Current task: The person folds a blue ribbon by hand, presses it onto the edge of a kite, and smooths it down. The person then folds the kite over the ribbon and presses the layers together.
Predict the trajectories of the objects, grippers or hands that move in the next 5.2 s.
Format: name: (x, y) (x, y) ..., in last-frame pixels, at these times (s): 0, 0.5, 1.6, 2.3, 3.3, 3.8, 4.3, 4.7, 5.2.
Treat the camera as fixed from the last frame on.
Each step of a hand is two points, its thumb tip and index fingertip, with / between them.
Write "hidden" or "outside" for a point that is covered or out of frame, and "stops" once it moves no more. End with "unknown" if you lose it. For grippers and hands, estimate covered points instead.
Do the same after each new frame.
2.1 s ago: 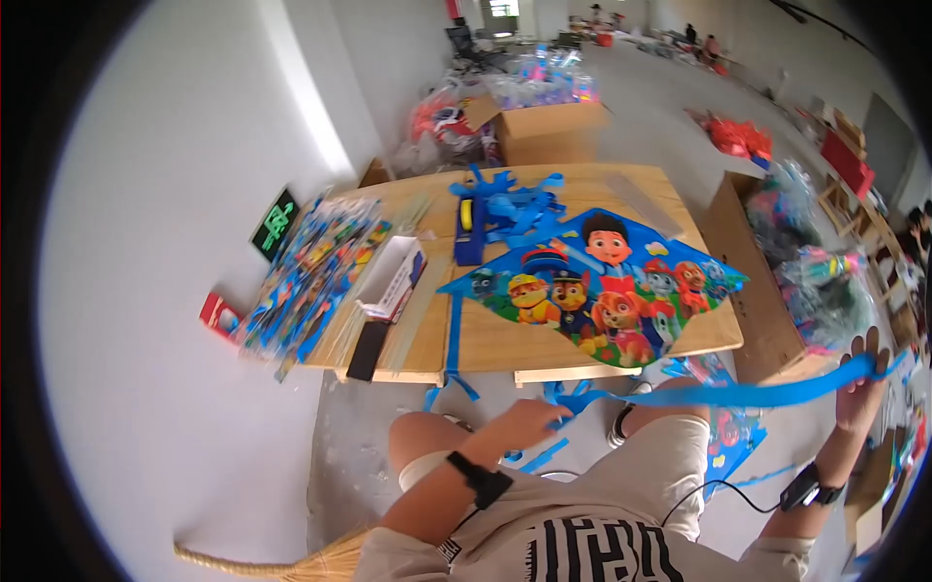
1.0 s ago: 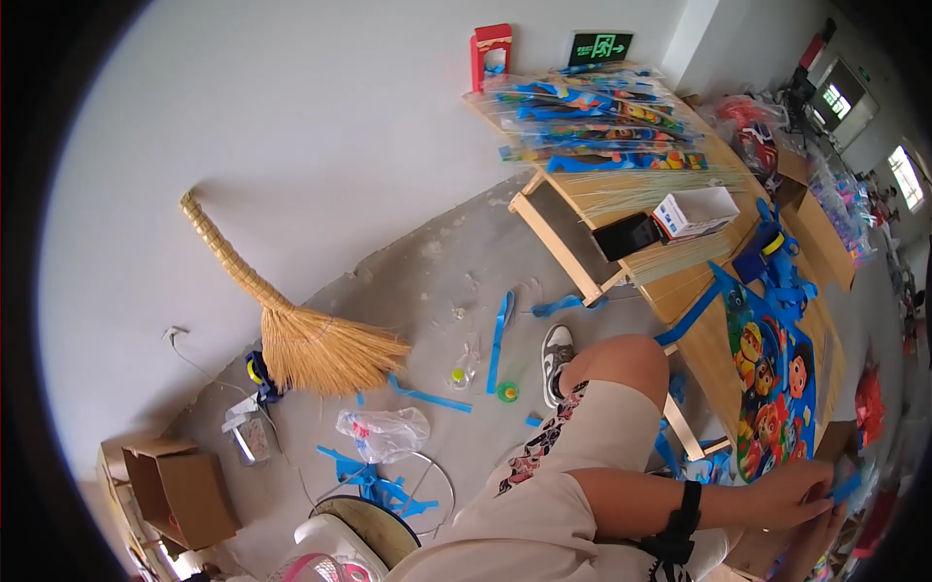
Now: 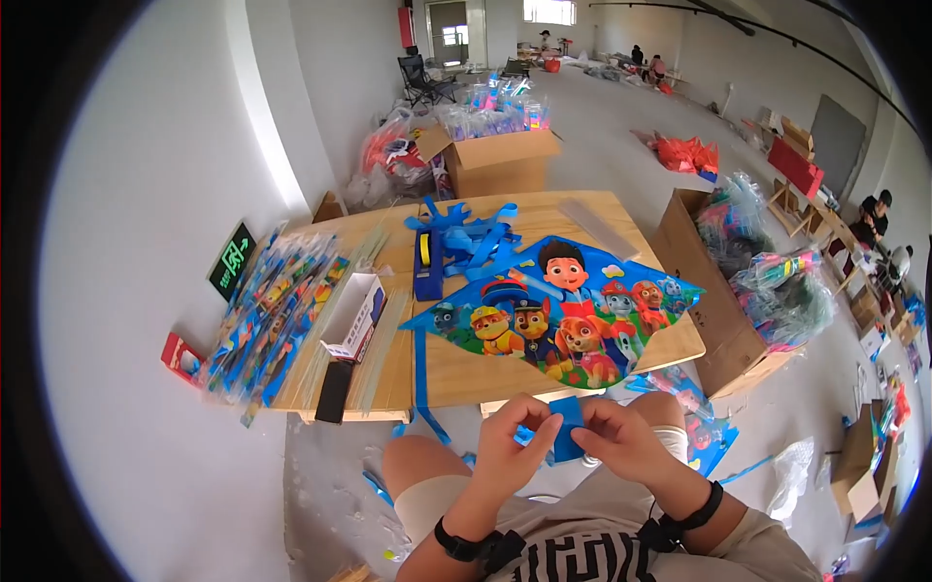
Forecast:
blue ribbon strip: (566, 429) (578, 418) (609, 410) (596, 417) hidden hidden (583, 447) (587, 448) (604, 448)
small piece of clear tape: hidden hidden hidden hidden hidden hidden (561, 417) (565, 423) (577, 440)
left hand: (557, 420)/(547, 421) (551, 414)/(546, 410) (410, 261)/(413, 274) (422, 292)/(417, 300) unknown
right hand: (569, 436)/(580, 436) (586, 424)/(598, 425) (615, 416)/(619, 415) (602, 423)/(606, 422) unknown

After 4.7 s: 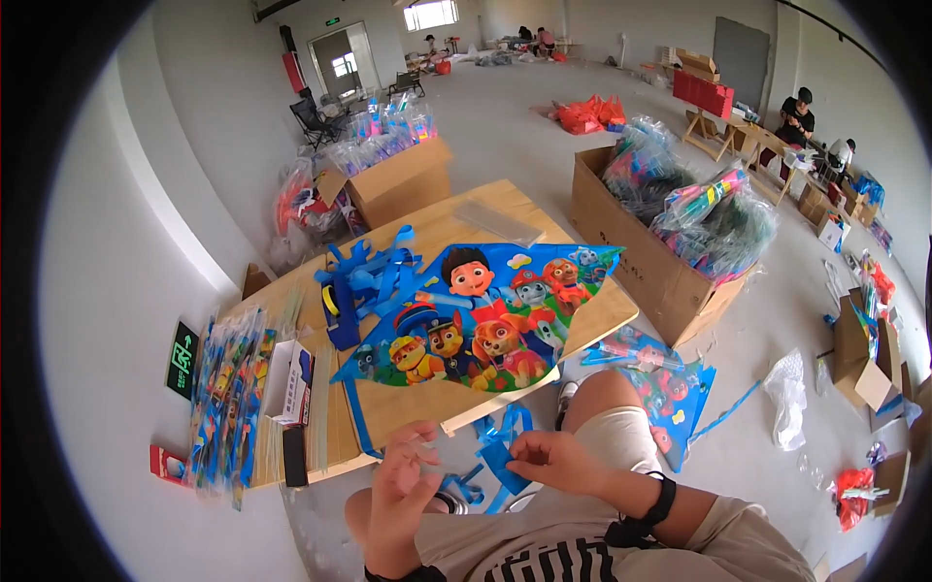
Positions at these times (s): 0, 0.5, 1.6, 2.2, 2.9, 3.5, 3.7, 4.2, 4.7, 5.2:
small piece of clear tape: (441, 455) (470, 465) (480, 452) (481, 450) (482, 452) (485, 453) (485, 453) (483, 450) (488, 453) (495, 427)
left hand: (436, 475)/(435, 464) (470, 481)/(467, 471) (462, 458)/(480, 457) (467, 457)/(479, 456) (471, 459)/(475, 454) (476, 462)/(475, 455) (476, 463)/(476, 457) (475, 458)/(473, 448) (485, 457)/(476, 447) (487, 424)/(486, 415)
right hand: (510, 470)/(514, 462) (517, 476)/(513, 469) (507, 464)/(516, 461) (507, 467)/(515, 465) (505, 470)/(513, 469) (506, 473)/(513, 472) (505, 473)/(512, 472) (505, 471)/(514, 470) (505, 474)/(514, 473) (517, 453)/(524, 454)

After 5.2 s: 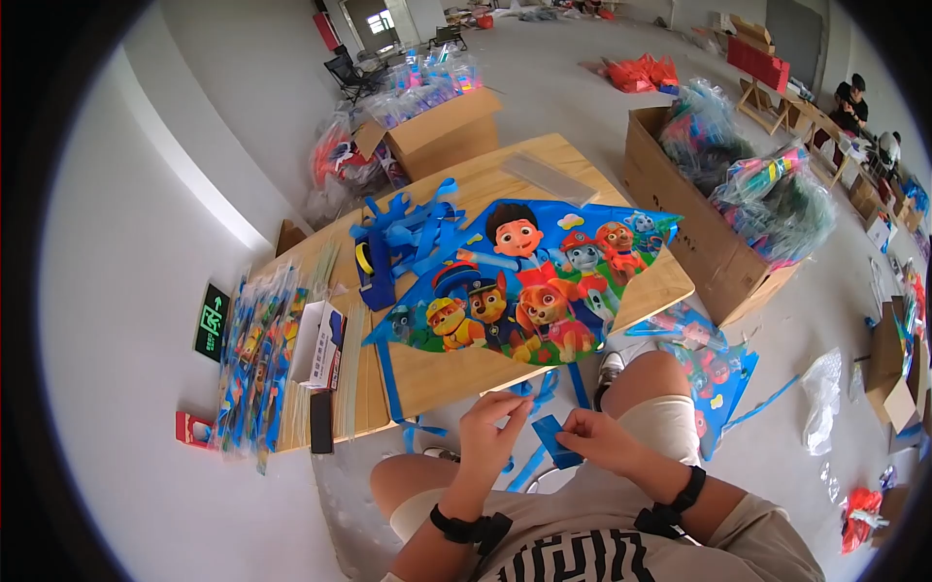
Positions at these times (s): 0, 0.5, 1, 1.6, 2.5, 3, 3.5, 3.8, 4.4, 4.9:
blue ribbon strip: (556, 441) (558, 422) (566, 402) (560, 398) (557, 392) (556, 393) (555, 392) (556, 393) (554, 392) (569, 386)
small piece of clear tape: (536, 412) (547, 379) (560, 356) (558, 355) (558, 352) (558, 352) (558, 352) (558, 353) hidden hidden
left hand: (527, 408)/(527, 398) (539, 370)/(538, 364) (553, 348)/(549, 343) (551, 345)/(546, 344) (553, 343)/(546, 343) (554, 344)/(547, 343) (554, 344)/(547, 343) (553, 344)/(546, 343) (549, 341)/(542, 328) (544, 364)/(557, 342)
right hand: (556, 439)/(563, 440) (562, 407)/(568, 410) (571, 385)/(575, 391) (569, 380)/(572, 386) (569, 378)/(573, 385) (567, 380)/(572, 387) (567, 380)/(571, 387) (567, 380)/(573, 387) (566, 380)/(573, 387) (575, 391)/(582, 370)

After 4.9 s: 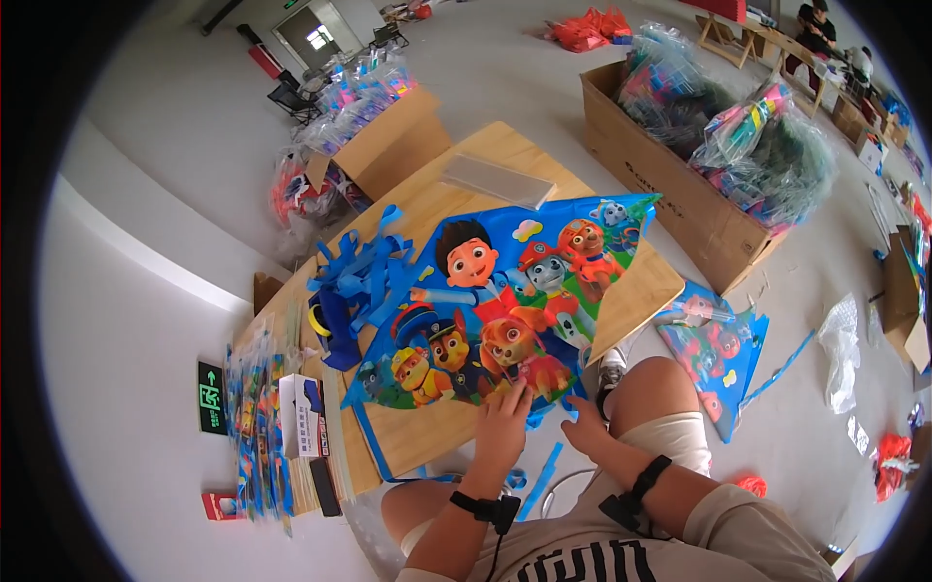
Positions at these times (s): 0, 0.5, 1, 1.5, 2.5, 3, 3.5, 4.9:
blue ribbon strip: hidden hidden hidden hidden (150, 360) (432, 484) outside (493, 553)
left hand: (517, 413)/(527, 387) (521, 423)/(529, 392) (522, 414)/(521, 383) (400, 371)/(390, 352) (154, 388)/(147, 384) (444, 573)/(444, 558) (464, 563)/(481, 563) (446, 550)/(472, 548)
right hand: (562, 424)/(568, 397) (568, 419)/(570, 397) (574, 427)/(572, 407) (553, 436)/(548, 423) (540, 460)/(539, 458) (515, 491)/(512, 491) outside (491, 556)/(492, 543)

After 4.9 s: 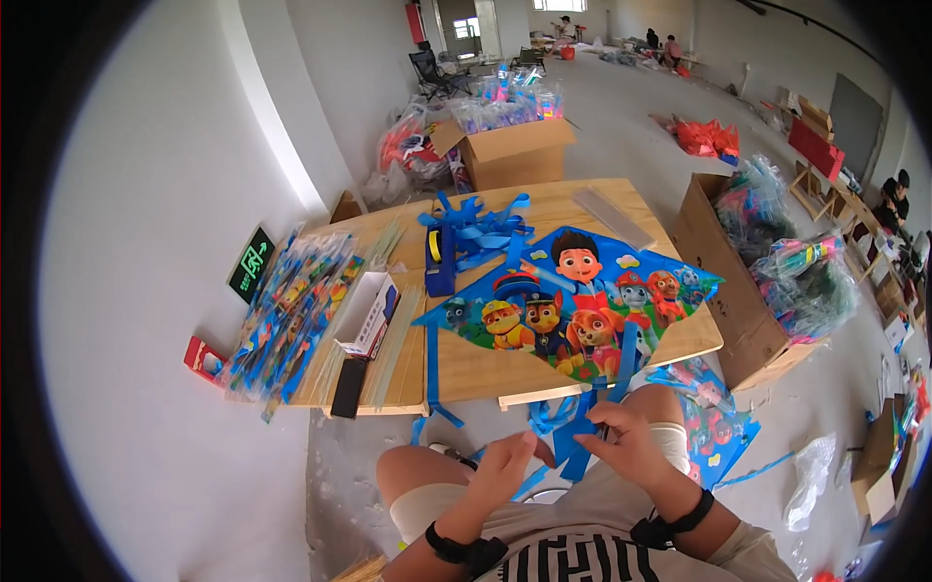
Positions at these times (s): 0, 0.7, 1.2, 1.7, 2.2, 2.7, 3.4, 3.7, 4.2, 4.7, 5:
blue ribbon strip: (577, 451) (558, 449) (557, 432) (647, 400) (593, 425) (584, 396) (616, 395) (618, 395) (620, 391) (593, 398) (583, 427)
left hand: (535, 439)/(544, 454) (543, 424)/(546, 420) (555, 440)/(544, 446) (537, 497)/(518, 485) (482, 391)/(485, 392) (578, 407)/(570, 402) (605, 424)/(605, 421) (611, 424)/(612, 423) (608, 423)/(610, 424) (593, 413)/(591, 391) (595, 439)/(589, 440)
right hand: (576, 453)/(586, 436) (559, 487)/(549, 478) (564, 447)/(571, 438) (737, 324)/(735, 329) (636, 387)/(644, 379) (585, 398)/(589, 396) (624, 393)/(624, 399) (624, 392)/(626, 398) (624, 390)/(626, 394) (597, 400)/(601, 400) (587, 427)/(591, 428)

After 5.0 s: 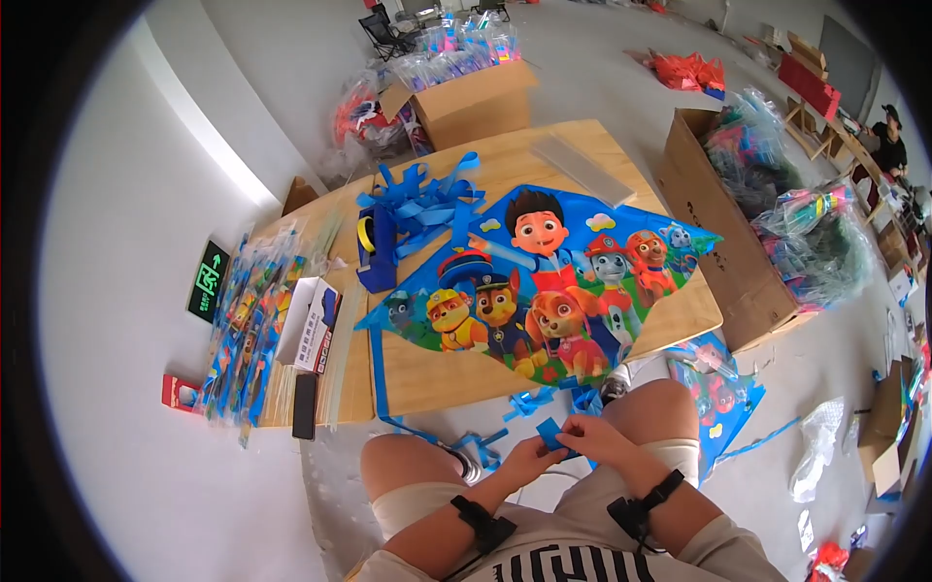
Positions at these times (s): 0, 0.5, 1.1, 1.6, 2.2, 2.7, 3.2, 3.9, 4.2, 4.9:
blue ribbon strip: (553, 435) (563, 433) (563, 454) (538, 443) (540, 430) (542, 425) (539, 428) (523, 500) (502, 524) (519, 498)
small piece of clear tape: hidden hidden hidden hidden hidden hidden hidden (487, 464) (474, 504) (454, 535)
left hand: (567, 451)/(563, 447) (555, 439)/(557, 430) (556, 451)/(548, 442) (532, 446)/(526, 447) (351, 272)/(352, 270) (358, 245)/(366, 253) (368, 306)/(358, 308) (488, 490)/(498, 470) (466, 500)/(452, 482) (389, 531)/(422, 526)
right hand: (558, 437)/(563, 436) (560, 456)/(558, 448) (565, 470)/(580, 464) (540, 448)/(551, 450) (540, 432)/(546, 436) (543, 429)/(550, 432) (541, 432)/(546, 434) (526, 515)/(522, 510) (508, 532)/(502, 528) (523, 502)/(527, 499)

